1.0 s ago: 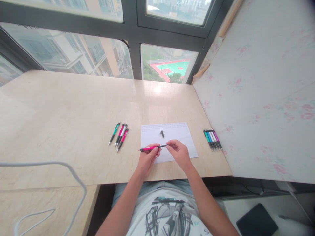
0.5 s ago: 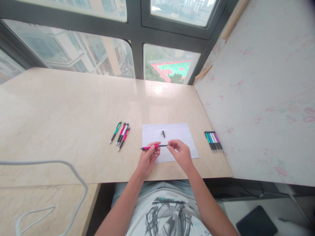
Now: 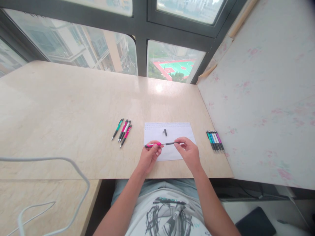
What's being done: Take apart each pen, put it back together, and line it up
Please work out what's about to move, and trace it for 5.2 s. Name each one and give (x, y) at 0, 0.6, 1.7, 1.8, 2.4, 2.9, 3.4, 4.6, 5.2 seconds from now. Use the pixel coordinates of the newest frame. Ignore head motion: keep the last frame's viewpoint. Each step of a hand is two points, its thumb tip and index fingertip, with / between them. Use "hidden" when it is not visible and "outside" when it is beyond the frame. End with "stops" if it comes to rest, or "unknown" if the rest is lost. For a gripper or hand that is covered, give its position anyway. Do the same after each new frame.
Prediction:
thin black pen tube: (170, 144) (173, 133) (168, 133) stops
thin ink refill: hidden (167, 143) (169, 145) (169, 145) (168, 143) (170, 146) (177, 141) (173, 135) (173, 135)
left hand: (158, 145)/(159, 144) (158, 144)/(159, 144) (161, 146)/(162, 144) (161, 145)/(161, 143) (159, 145)/(159, 143) (164, 147)/(164, 146) (159, 144)/(160, 144) (164, 147)/(162, 146) (163, 146)/(161, 146)
right hand: (176, 144)/(175, 143) (176, 134)/(176, 135) (173, 147)/(171, 147) (174, 147)/(173, 147) (172, 134)/(171, 135) (173, 147)/(170, 148) (182, 147)/(180, 146) (168, 146)/(166, 147) (172, 144)/(170, 143)

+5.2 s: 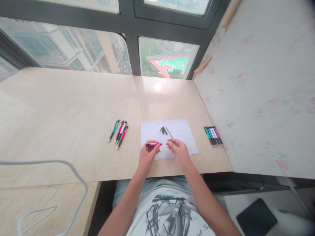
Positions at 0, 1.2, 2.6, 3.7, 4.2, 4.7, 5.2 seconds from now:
pink pen barrel: (154, 145) (175, 135) (177, 132) (175, 130) (160, 145) (152, 141) (158, 143)
left hand: (160, 145)/(158, 144) (158, 145)/(159, 143) (149, 146)/(149, 147) (152, 146)/(153, 146) (163, 144)/(164, 143) (153, 141)/(156, 142) (160, 143)/(161, 143)
right hand: (169, 142)/(168, 141) (178, 141)/(177, 143) (188, 141)/(187, 146) (178, 136)/(178, 137) (176, 136)/(172, 134) (175, 131)/(173, 134) (171, 146)/(167, 144)

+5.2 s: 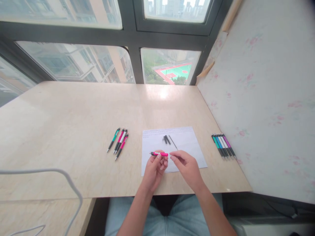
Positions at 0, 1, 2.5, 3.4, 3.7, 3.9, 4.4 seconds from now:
thin ink refill: (173, 142) (174, 143) (184, 152) (173, 154) (169, 151) stops
right hand: (173, 158)/(169, 156) (178, 151)/(179, 149) (196, 155)/(196, 150) (180, 154)/(178, 148) (176, 145)/(174, 143) (174, 145)/(168, 138) (173, 144)/(171, 142)

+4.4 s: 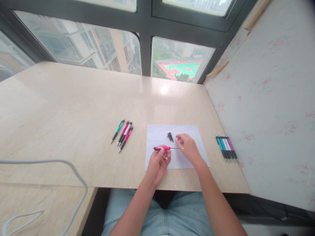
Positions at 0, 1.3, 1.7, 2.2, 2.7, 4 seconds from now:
thin black pen tube: (172, 138) (172, 138) (172, 138) (172, 138) (178, 134) (186, 151)
right hand: (178, 141)/(175, 139) (183, 152)/(181, 152) (177, 145)/(176, 141) (183, 141)/(182, 142) (183, 138)/(180, 139) (192, 153)/(189, 152)

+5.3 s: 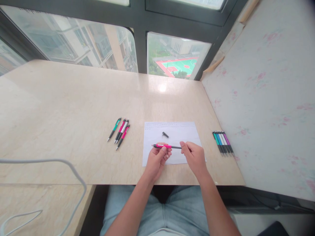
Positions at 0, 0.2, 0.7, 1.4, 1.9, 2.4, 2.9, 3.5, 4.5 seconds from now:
thin black pen tube: (176, 147) (176, 147) (174, 147) (175, 148) (173, 148) (169, 147) (171, 148) (182, 150) hidden
black rubber pen grip: (166, 135) (166, 135) (166, 135) (166, 135) (166, 135) (166, 135) (179, 141) (187, 151) (174, 148)
right hand: (182, 143)/(183, 154) (178, 147)/(177, 146) (177, 148)/(178, 153) (178, 146)/(179, 152) (177, 147)/(179, 154) (171, 139)/(170, 136) (182, 145)/(182, 144) (191, 154)/(191, 151) (162, 139)/(160, 138)

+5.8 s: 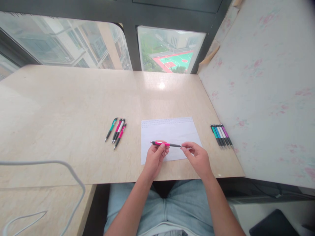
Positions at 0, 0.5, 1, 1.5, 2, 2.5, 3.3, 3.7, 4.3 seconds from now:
pink pen barrel: (161, 144) (162, 144) (163, 145) (163, 145) (164, 144) (167, 144) (191, 136) stops
black rubber pen grip: (175, 146) (176, 147) (176, 147) (177, 147) (177, 150) (168, 159) (182, 148) stops
silver pen tip: (181, 146) hidden hidden hidden hidden (168, 167) (177, 153) stops
left hand: (165, 144)/(166, 144) (165, 145)/(166, 144) (166, 145)/(167, 145) (166, 146)/(168, 145) (167, 146)/(167, 145) (167, 146)/(171, 150) (146, 144)/(148, 143) (147, 146)/(150, 144) (148, 147)/(150, 145)
right hand: (183, 148)/(182, 147) (184, 147)/(182, 154) (184, 146)/(182, 151) (184, 147)/(183, 153) (183, 149)/(185, 160) (174, 147)/(171, 143) (192, 139)/(198, 130) stops

